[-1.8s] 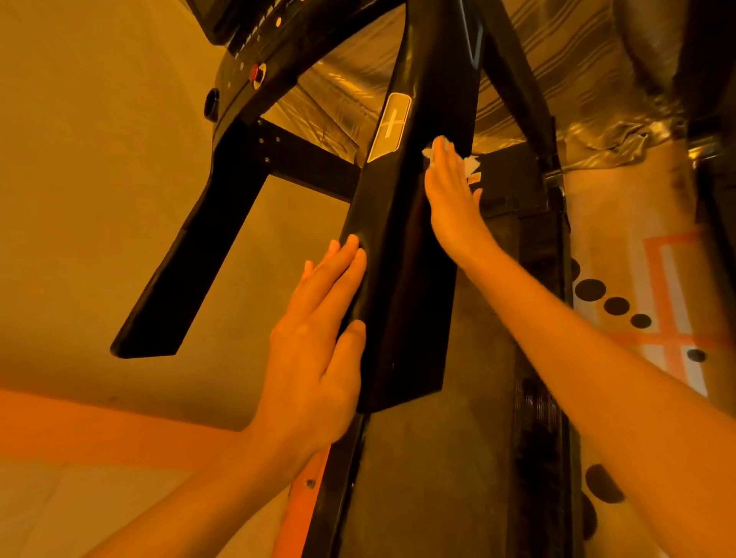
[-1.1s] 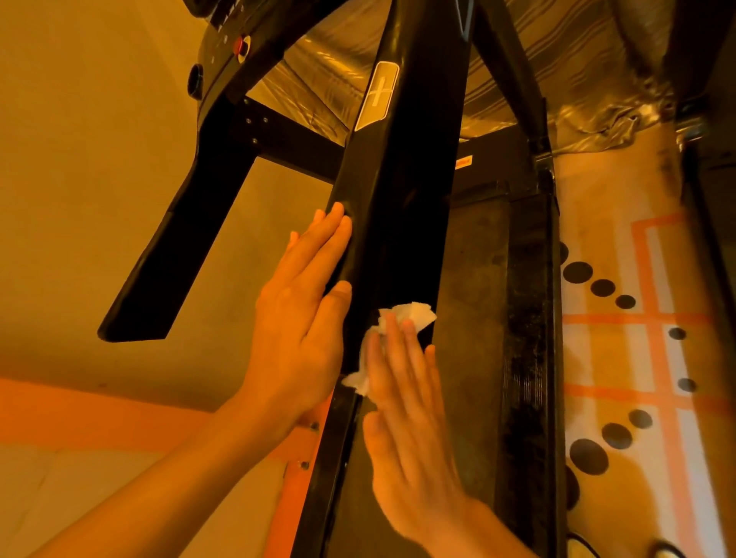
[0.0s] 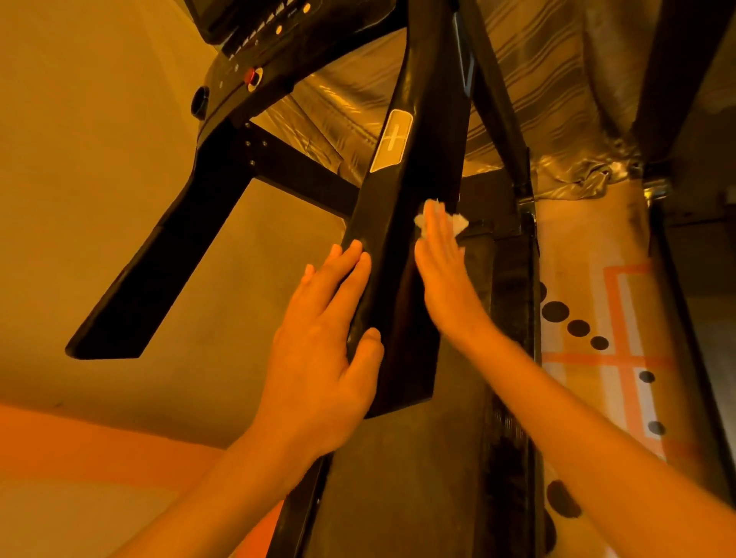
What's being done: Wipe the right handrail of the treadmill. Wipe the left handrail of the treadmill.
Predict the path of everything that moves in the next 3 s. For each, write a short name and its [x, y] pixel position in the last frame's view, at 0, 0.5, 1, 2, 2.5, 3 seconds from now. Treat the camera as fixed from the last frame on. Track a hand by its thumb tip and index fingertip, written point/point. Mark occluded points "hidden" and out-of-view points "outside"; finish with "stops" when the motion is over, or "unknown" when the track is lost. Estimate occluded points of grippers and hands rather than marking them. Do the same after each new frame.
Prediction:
crumpled white wipe: [442, 222] [407, 166] [355, 180] [345, 226] [367, 267] [351, 236]
left hand: [374, 321]/[364, 250] [391, 302]/[364, 245] [380, 295]/[333, 260] [378, 227]/[306, 177] [420, 315]/[368, 280] [413, 281]/[354, 206]
right hand: [422, 232]/[436, 194] [401, 187]/[391, 155] [369, 213]/[346, 191] [362, 189]/[332, 171] [358, 191]/[334, 191] [341, 211]/[328, 212]

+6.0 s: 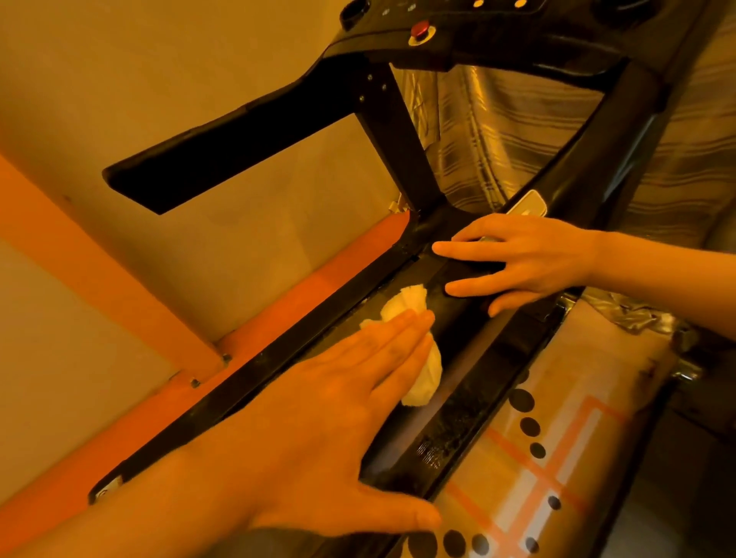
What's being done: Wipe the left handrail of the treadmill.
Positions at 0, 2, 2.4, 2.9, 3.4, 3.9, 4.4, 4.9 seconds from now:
crumpled white wipe: [412, 343] [356, 402] [368, 386] [366, 391] [458, 296] [402, 346] [379, 377] [412, 346]
left hand: [426, 475]/[426, 334] [357, 545]/[374, 373] [363, 503]/[375, 365] [360, 479]/[374, 371] [468, 373]/[467, 287] [390, 417]/[403, 332] [378, 475]/[386, 360] [412, 445]/[420, 327]
right hand: [472, 306]/[430, 275] [459, 325]/[421, 263] [457, 325]/[421, 263] [462, 329]/[420, 269] [480, 288]/[458, 221] [476, 307]/[450, 240] [467, 312]/[445, 243] [433, 326]/[409, 261]

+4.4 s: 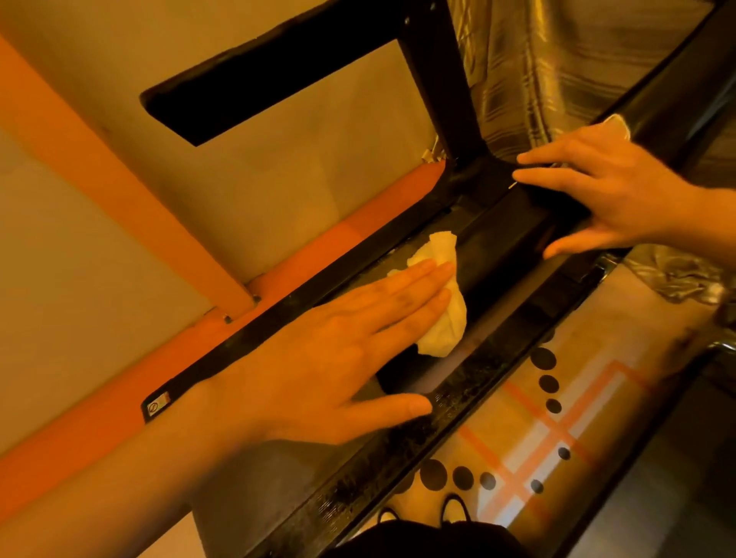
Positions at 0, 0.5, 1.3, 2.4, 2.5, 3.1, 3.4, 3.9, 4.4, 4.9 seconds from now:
crumpled white wipe: [437, 295] [474, 267] [402, 271] [265, 45] [263, 12] outside outside outside outside outside
left hand: [433, 384]/[445, 280] [469, 360]/[481, 250] [317, 317]/[336, 233] [196, 45]/[218, 70] [191, 1]/[218, 35] outside outside [328, 2]/[327, 4] stops
right hand: [524, 246]/[506, 172] [492, 252]/[470, 184] [368, 271]/[407, 252] [244, 43]/[279, 47] [242, 7]/[278, 15] outside outside outside outside outside

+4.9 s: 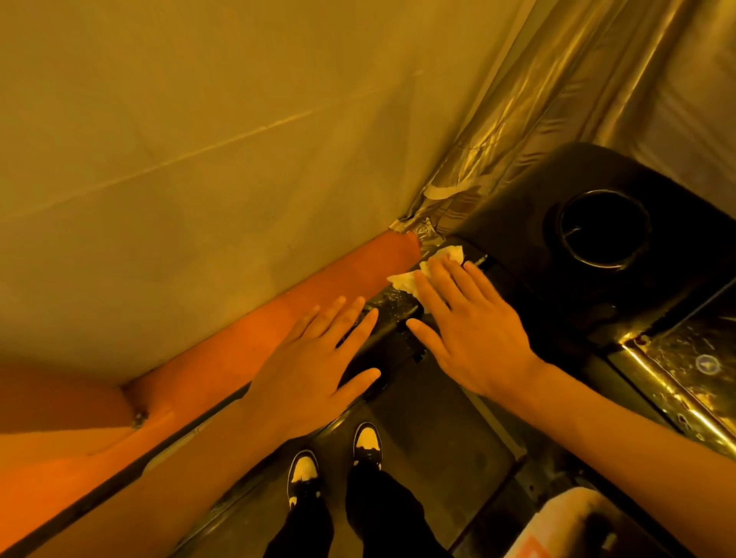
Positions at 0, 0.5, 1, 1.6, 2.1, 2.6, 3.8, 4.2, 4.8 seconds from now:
crumpled white wipe: [427, 274] [454, 245] [444, 254] [380, 300] [417, 282] [453, 251] [437, 238] [423, 240] [371, 286]
left hand: [376, 363]/[371, 310] [370, 363]/[364, 317] [369, 364]/[363, 313] [324, 369]/[317, 328] [324, 380]/[320, 334] stops
right hand: [412, 315]/[428, 271] [419, 278]/[454, 245] [399, 298]/[421, 258] [357, 356]/[375, 301] [406, 324]/[419, 276] [421, 293]/[460, 249] [404, 263]/[438, 248] [390, 259]/[430, 260] [337, 337]/[369, 288]

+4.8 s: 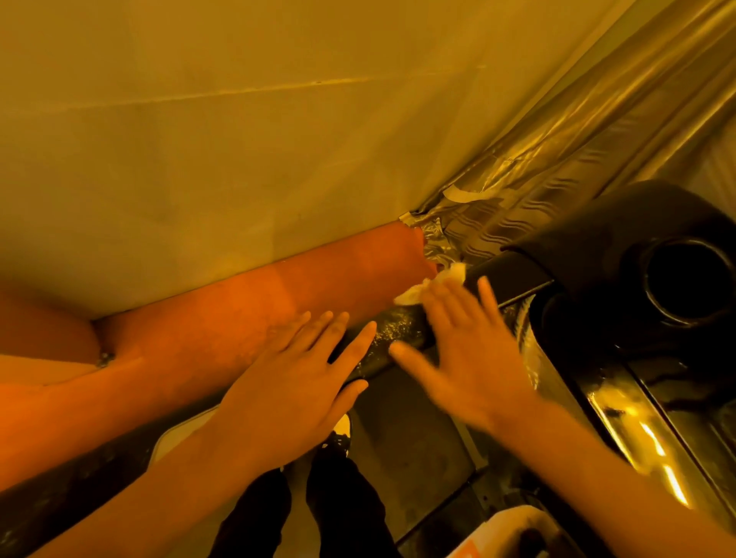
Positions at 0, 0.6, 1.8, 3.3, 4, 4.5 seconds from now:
crumpled white wipe: [431, 286] [531, 276] [496, 249] [504, 265] [538, 277] [495, 294]
right hand: [394, 337]/[420, 287] [485, 316]/[529, 276] [452, 258]/[478, 263] [448, 299]/[487, 270] [477, 300]/[533, 278] [421, 327]/[482, 290]

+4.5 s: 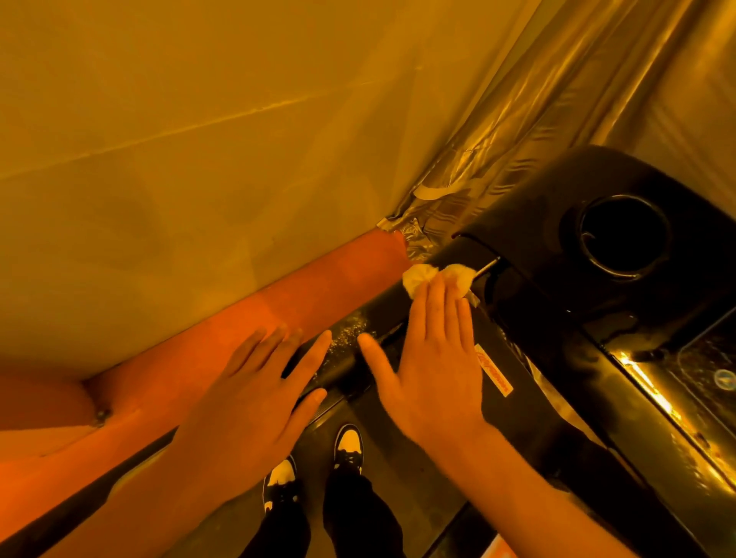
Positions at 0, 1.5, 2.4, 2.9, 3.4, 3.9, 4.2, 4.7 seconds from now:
crumpled white wipe: [439, 281] [408, 265] [414, 296] [407, 300] [339, 358] [303, 374] [338, 347] [273, 360]
left hand: [319, 378]/[315, 337] [319, 388]/[317, 337] [315, 385]/[315, 333] [233, 458]/[252, 386] [215, 476]/[246, 407] [216, 469]/[243, 402] [214, 467]/[236, 397] [219, 468]/[232, 394]
right hand: [369, 326]/[431, 279] [352, 316]/[398, 267] [362, 341]/[405, 294] [376, 327]/[396, 296] [280, 418]/[328, 342] [254, 456]/[289, 366] [288, 399]/[327, 331] [212, 428]/[267, 353]

